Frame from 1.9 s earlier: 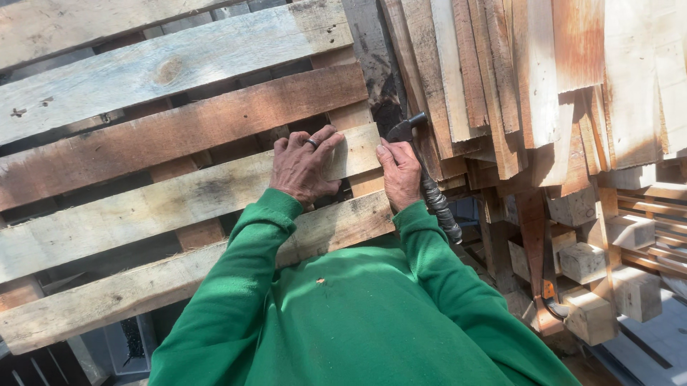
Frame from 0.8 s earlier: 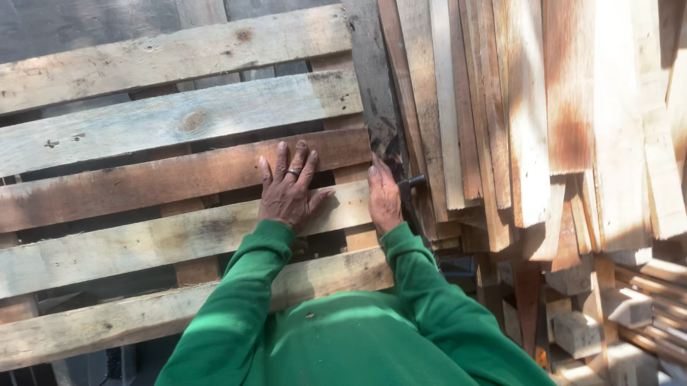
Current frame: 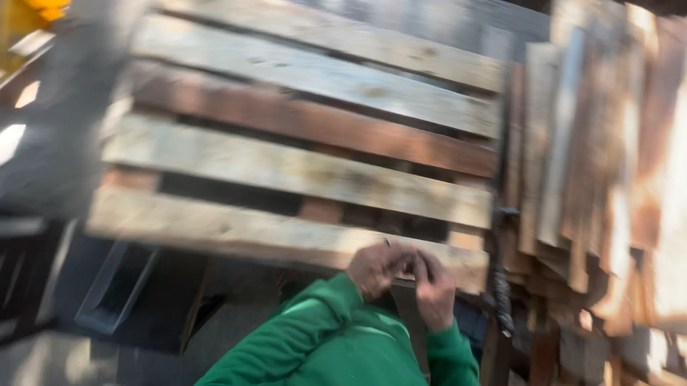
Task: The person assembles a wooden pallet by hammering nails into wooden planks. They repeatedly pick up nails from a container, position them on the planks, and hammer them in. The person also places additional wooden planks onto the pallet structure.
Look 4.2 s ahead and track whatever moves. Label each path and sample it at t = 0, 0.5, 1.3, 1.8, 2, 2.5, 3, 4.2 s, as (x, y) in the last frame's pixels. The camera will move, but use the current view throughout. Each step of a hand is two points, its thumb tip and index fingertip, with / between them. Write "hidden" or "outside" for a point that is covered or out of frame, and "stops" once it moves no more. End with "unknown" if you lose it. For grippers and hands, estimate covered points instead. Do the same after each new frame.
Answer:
clear plastic nail container: (118, 285) (118, 285) (118, 285) (83, 315) (68, 318) outside stops
handful of dark nails: hidden hidden hidden hidden hidden hidden (42, 330) (22, 335)
left hand: (403, 258)/(410, 249) (114, 338)/(128, 340) outside/(4, 349) (28, 339)/(36, 336) (29, 336)/(37, 334) (20, 324)/(39, 321) (29, 330)/(39, 329) (4, 341)/(22, 328)
right hand: (416, 260)/(414, 246) (146, 341)/(147, 334) (25, 329)/(18, 317) (54, 332)/(45, 318) (57, 332)/(51, 323) (29, 331)/(26, 324) (16, 324)/(12, 318) (17, 326)/(21, 322)

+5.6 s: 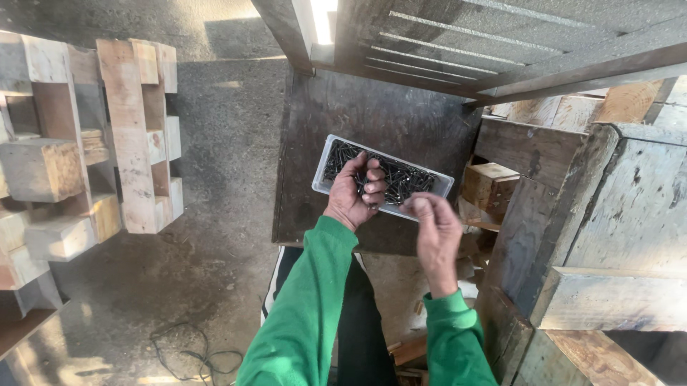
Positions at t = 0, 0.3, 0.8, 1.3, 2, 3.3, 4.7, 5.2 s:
handful of dark nails: (362, 180) (366, 179) (367, 185) (351, 173) (479, 304) outside outside outside
left hand: (362, 153)/(372, 164) (358, 150)/(371, 159) (358, 156)/(380, 154) (347, 140)/(360, 161) (481, 261)/(495, 290) outside outside outside
right hand: (417, 198)/(411, 194) (386, 187)/(386, 179) (415, 184)/(414, 177) (399, 204)/(397, 196) (475, 316)/(467, 305) outside outside outside

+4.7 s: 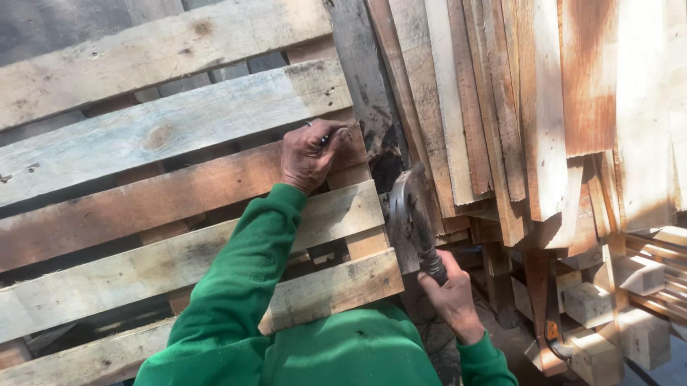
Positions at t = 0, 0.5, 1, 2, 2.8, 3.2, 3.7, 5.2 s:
claw hammer with black wrapped handle: (416, 223) (390, 199) (395, 196) (388, 178) (387, 177) (434, 235) (434, 238) (378, 95)
handful of dark nails: (323, 140) (313, 138) (323, 134) (324, 133) (275, 112) (282, 121) (274, 115) (315, 116)
left hand: (344, 127)/(343, 124) (339, 127)/(339, 119) (346, 127)/(344, 119) (339, 125)/(342, 116) (289, 103)/(289, 104) (287, 107)/(282, 104) (282, 99)/(286, 98) (292, 89)/(313, 95)
right hand: (420, 271)/(428, 251) (394, 245)/(393, 249) (401, 236)/(400, 245) (395, 231)/(396, 239) (401, 217)/(395, 227) (410, 226)/(404, 225) (434, 223)/(427, 225) (348, 163)/(357, 156)

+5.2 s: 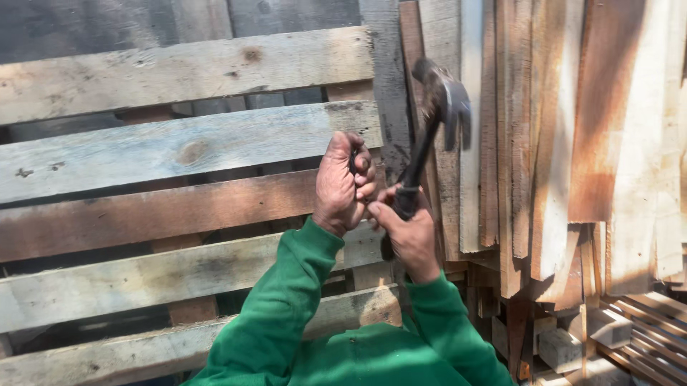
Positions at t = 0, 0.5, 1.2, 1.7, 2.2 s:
claw hammer with black wrapped handle: (422, 155) (418, 148) (436, 147) (396, 197) (389, 186)
left hand: (335, 134)/(354, 141) (334, 139)/(350, 144) (380, 203)/(386, 191) (342, 99)/(341, 91) (335, 97)/(341, 90)
right hand: (378, 210)/(387, 203) (376, 198)/(387, 185) (397, 192)/(407, 181) (379, 244)/(385, 244) (381, 228)/(386, 229)

